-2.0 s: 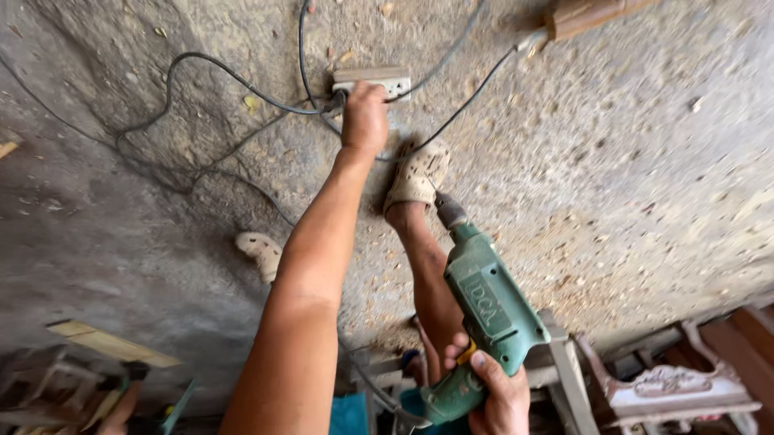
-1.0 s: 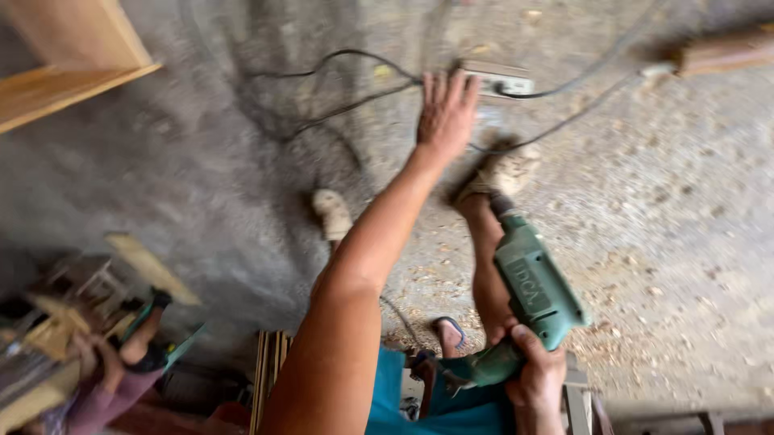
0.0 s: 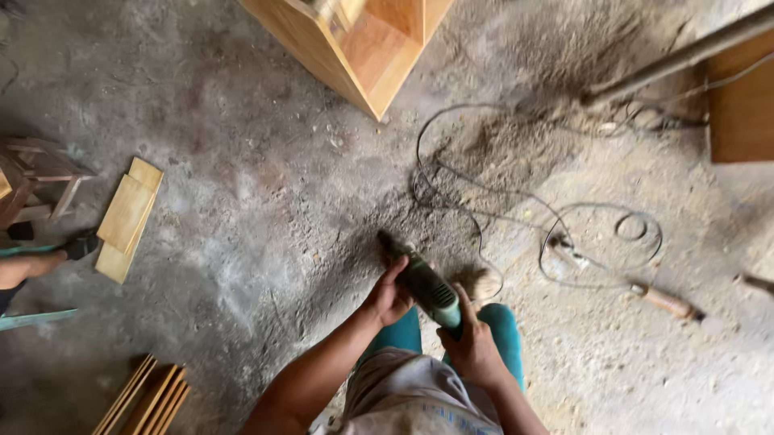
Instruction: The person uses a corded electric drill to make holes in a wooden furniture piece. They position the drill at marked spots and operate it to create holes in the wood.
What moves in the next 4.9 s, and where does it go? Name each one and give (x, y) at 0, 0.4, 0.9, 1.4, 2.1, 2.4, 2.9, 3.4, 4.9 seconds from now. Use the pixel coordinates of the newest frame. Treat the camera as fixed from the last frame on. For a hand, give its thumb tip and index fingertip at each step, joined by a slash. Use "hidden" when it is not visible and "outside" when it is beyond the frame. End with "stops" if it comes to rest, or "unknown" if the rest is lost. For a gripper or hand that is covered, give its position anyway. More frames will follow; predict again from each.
green corded electric drill: (428, 288) (430, 307) (378, 164) (350, 11) (332, 24) outside (313, 55) (340, 205) (425, 231)
left hand: (404, 261)/(425, 262) (393, 289)/(413, 281) (336, 177)/(360, 168) (304, 12)/(310, 5) outside outside (277, 22)/outside (279, 186)/(280, 187) (456, 213)/(448, 232)
right hand: (443, 333)/(461, 284) (451, 340)/(457, 292) (418, 178)/(397, 136) (382, 41)/outside (343, 75)/(351, 71) (310, 22)/(310, 11) (301, 120)/(328, 98) (307, 214)/(328, 225) (405, 211)/(411, 222)

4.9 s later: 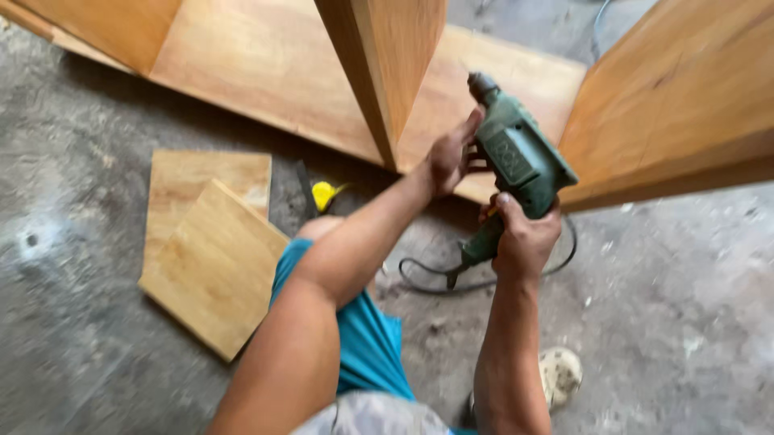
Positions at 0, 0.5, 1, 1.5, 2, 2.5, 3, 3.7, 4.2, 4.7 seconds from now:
green corded electric drill: (520, 155) (528, 178) (525, 192) (528, 182) (533, 170) (531, 170) (539, 167) stops
left hand: (472, 109)/(500, 123) (503, 153)/(503, 131) (510, 173)/(503, 134) (501, 160)/(496, 132) (495, 155)/(489, 126) (501, 159)/(489, 129) (510, 158)/(497, 122) stops
right hand: (497, 194)/(514, 180) (524, 208)/(534, 198) (514, 222)/(515, 212) (526, 216)/(523, 204) (543, 208)/(533, 196) (542, 210)/(533, 198) (537, 214)/(567, 194) (536, 215)/(573, 199) (540, 216)/(585, 191) (538, 215)/(585, 191)

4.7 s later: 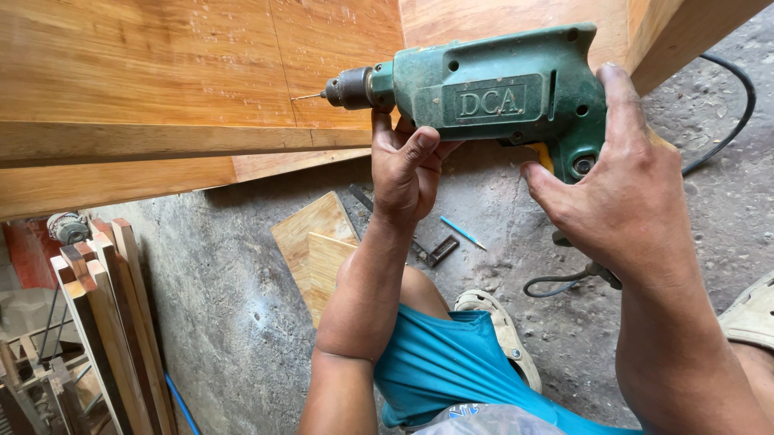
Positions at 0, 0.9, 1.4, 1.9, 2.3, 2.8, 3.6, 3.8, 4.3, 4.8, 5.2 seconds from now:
green corded electric drill: (491, 92) (486, 90) (489, 86) (490, 86) (488, 85) (490, 84) (490, 83) (488, 80) (479, 67) stops
left hand: (427, 129)/(400, 78) (421, 126)/(397, 71) (421, 125)/(396, 72) (422, 126)/(396, 71) (419, 125)/(394, 70) (419, 122)/(395, 66) (419, 122)/(393, 66) (419, 117)/(393, 60) (407, 101)/(399, 62) (412, 101)/(399, 53) (412, 98)/(403, 54)
right hand: (535, 166)/(611, 65) (531, 164)/(611, 64) (532, 161)/(613, 61) (533, 161)/(615, 59) (529, 158)/(610, 59) (526, 161)/(607, 62) (531, 160)/(611, 59) (534, 151)/(612, 48) (534, 145)/(609, 8) (542, 135)/outside (533, 133)/(599, 5)

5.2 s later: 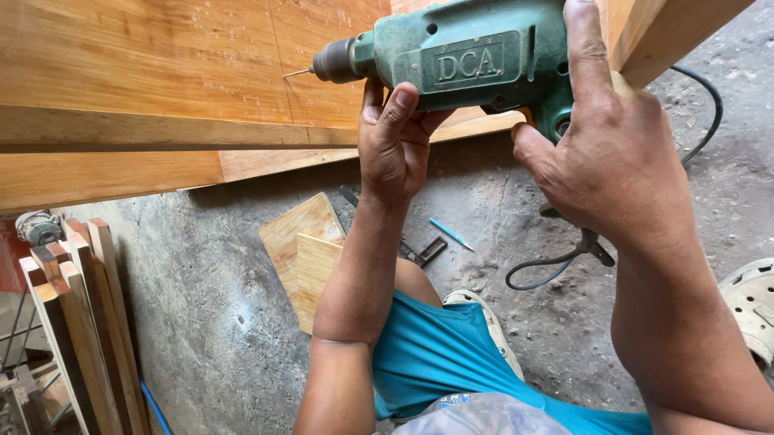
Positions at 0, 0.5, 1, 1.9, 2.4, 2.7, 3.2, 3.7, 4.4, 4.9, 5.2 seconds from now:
green corded electric drill: (467, 56) (467, 53) (465, 52) (464, 42) (466, 39) (463, 37) (462, 37) (466, 36) (467, 31) (479, 22) (481, 24)
left hand: (403, 92)/(393, 49) (403, 90)/(397, 48) (400, 87)/(395, 46) (397, 80)/(393, 42) (399, 79)/(393, 41) (399, 78)/(394, 40) (398, 78)/(392, 37) (402, 77)/(395, 38) (402, 78)/(395, 37) (410, 72)/(401, 33) (413, 71)/(406, 33)
right hand: (522, 125)/outside (531, 122)/outside (520, 128)/outside (523, 121)/(615, 4) (523, 115)/outside (523, 115)/outside (520, 110)/outside (521, 109)/outside (527, 108)/outside (539, 106)/outside (541, 110)/(647, 1)

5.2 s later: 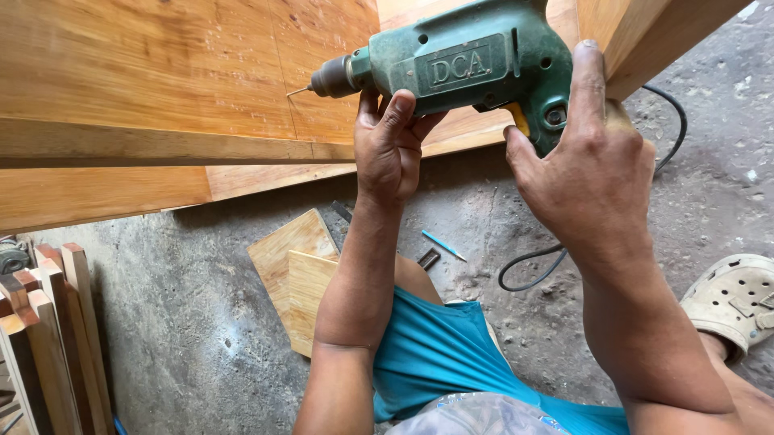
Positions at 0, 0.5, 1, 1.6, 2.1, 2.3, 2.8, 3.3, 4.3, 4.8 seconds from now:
green corded electric drill: (460, 58) (468, 69) (479, 90) (441, 130) (461, 128) (462, 131) (460, 130) (494, 157) (501, 132) (491, 135)
left hand: (400, 95)/(393, 62) (409, 98)/(399, 59) (419, 112)/(416, 61) (416, 93)/(422, 69) (460, 109)/(442, 69) (471, 112)/(452, 64) (463, 110)/(444, 63) (507, 102)/(491, 62) (512, 80)/(499, 51) (509, 70)/(491, 29)
right hand: (513, 132)/(594, 46) (516, 159)/(587, 55) (517, 201)/(591, 97) (446, 231)/(471, 155) (438, 220)/(469, 163) (438, 217)/(474, 163) (440, 222)/(467, 161) (463, 241)/(473, 240) outside outside

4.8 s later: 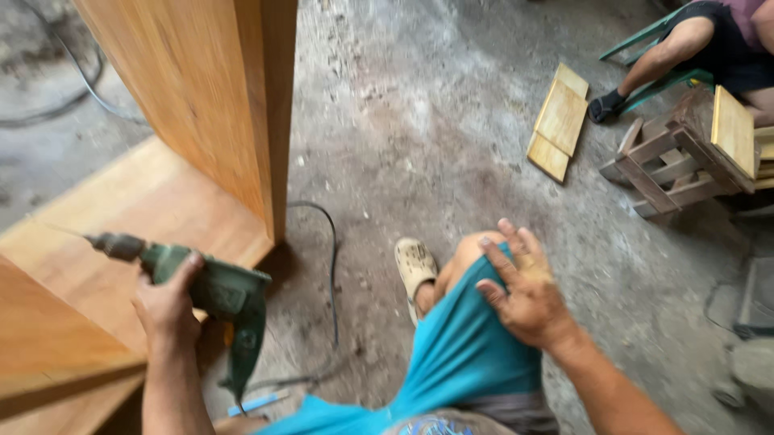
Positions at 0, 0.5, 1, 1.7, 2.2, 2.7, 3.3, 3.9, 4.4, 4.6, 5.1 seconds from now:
green corded electric drill: (218, 288) (224, 278) (243, 269) (248, 251) (235, 214) (225, 223) (168, 154) (147, 122) (132, 96) (140, 99) (142, 113)
left hand: (197, 246)/(167, 238) (197, 247)/(170, 240) (215, 238)/(199, 236) (208, 225)/(196, 232) (206, 190)/(188, 202) (189, 194)/(166, 204) (112, 138)/(105, 148) (104, 133)/(90, 131) (95, 117)/(82, 114) (92, 115)/(78, 111) (103, 132)/(89, 132)
right hand: (477, 274)/(493, 221) (463, 321)/(489, 274) (424, 242)/(431, 232) (228, 62)/(247, 35) (203, 67)/outside (237, 69)/(234, 11) (224, 196)/(228, 192) (193, 150)/(217, 125) (186, 135)/(199, 80) (180, 120)/(179, 67) (194, 133)/(188, 89)

